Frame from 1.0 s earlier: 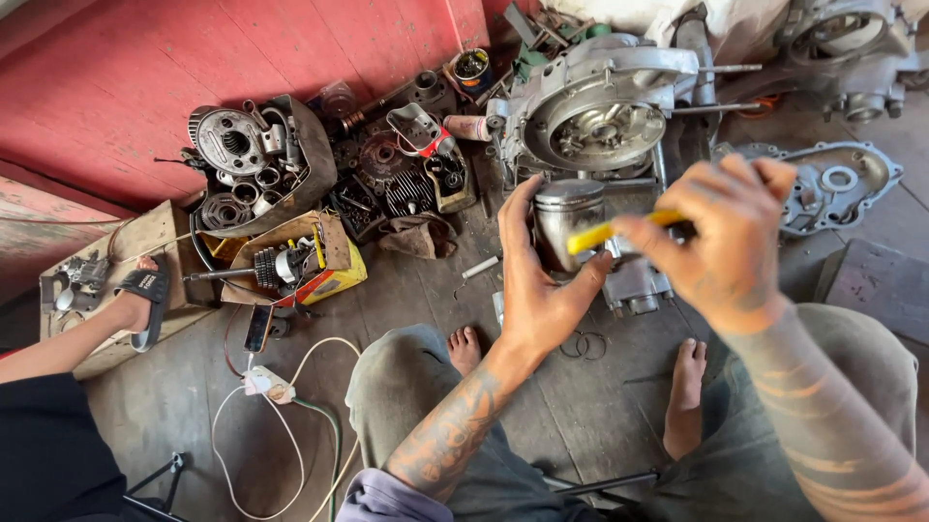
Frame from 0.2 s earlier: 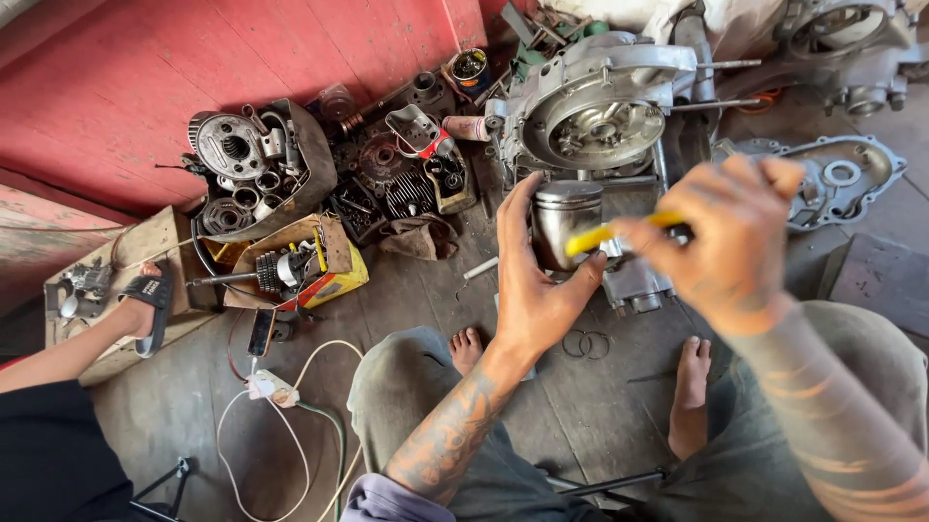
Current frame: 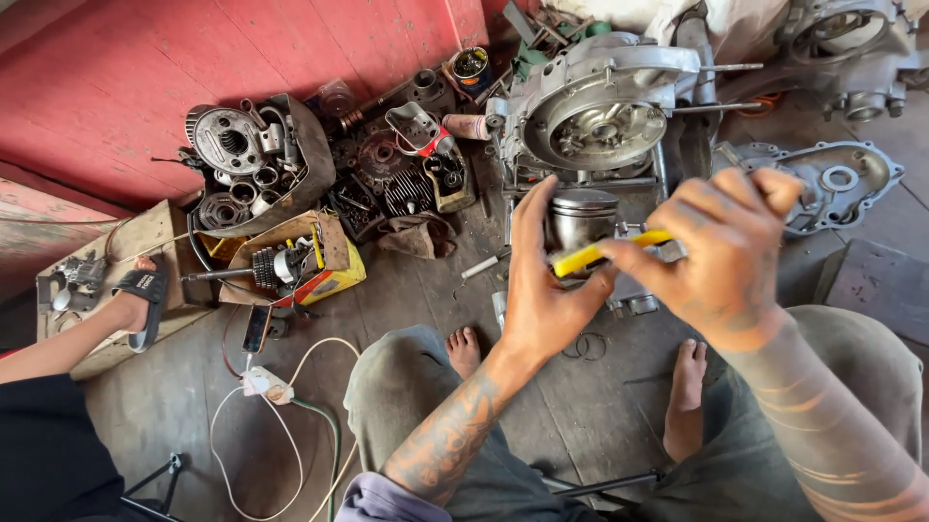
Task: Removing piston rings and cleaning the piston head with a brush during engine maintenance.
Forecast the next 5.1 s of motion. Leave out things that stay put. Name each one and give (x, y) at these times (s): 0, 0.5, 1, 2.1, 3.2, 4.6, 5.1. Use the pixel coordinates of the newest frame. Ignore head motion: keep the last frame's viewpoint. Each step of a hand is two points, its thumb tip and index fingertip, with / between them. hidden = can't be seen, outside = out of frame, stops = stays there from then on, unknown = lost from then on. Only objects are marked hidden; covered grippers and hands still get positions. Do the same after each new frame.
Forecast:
metal piston: (584, 229) (585, 230) (583, 232) (580, 253) (596, 281) (587, 271) (581, 268)
yellow-handled brush: (647, 239) (671, 219) (688, 202) (688, 219) (696, 229) (666, 266) (716, 216)
left hand: (603, 266)/(552, 183) (607, 271)/(558, 184) (605, 269)/(561, 183) (537, 223)/(581, 187) (580, 235)/(621, 238) (569, 239)/(604, 229) (563, 236)/(601, 223)
right hand: (599, 248)/(658, 236) (629, 234)/(679, 220) (642, 199)/(705, 209) (659, 210)/(711, 226) (667, 218)/(681, 235) (626, 268)/(660, 268) (684, 207)/(712, 222)

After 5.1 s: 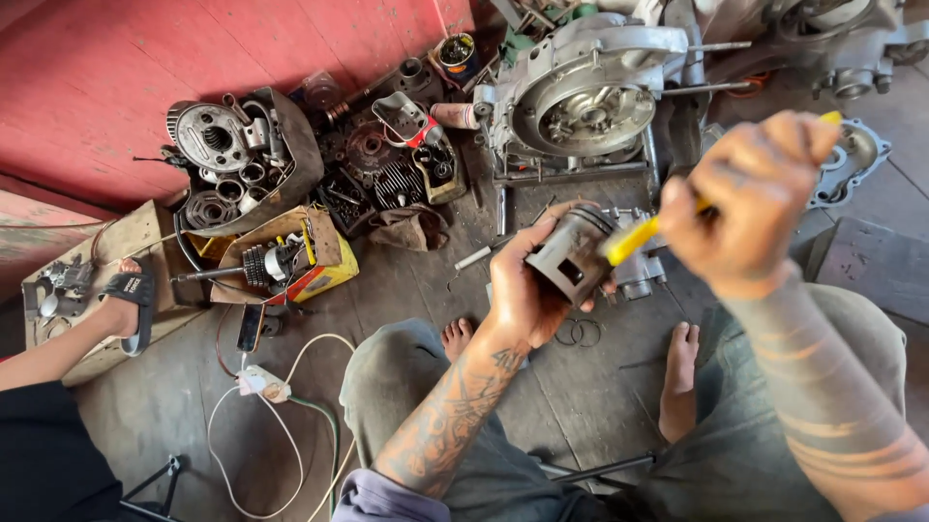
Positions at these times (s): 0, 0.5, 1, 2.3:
metal piston: (572, 255) (577, 256) (592, 271) (573, 264)
yellow-handled brush: (705, 197) (694, 217) (695, 239) (707, 224)
left hand: (553, 223)/(591, 208) (556, 227)/(594, 208) (568, 240)/(611, 219) (561, 232)/(604, 216)
right hand: (673, 189)/(702, 203) (665, 206)/(694, 216) (658, 225)/(693, 243) (669, 208)/(702, 224)

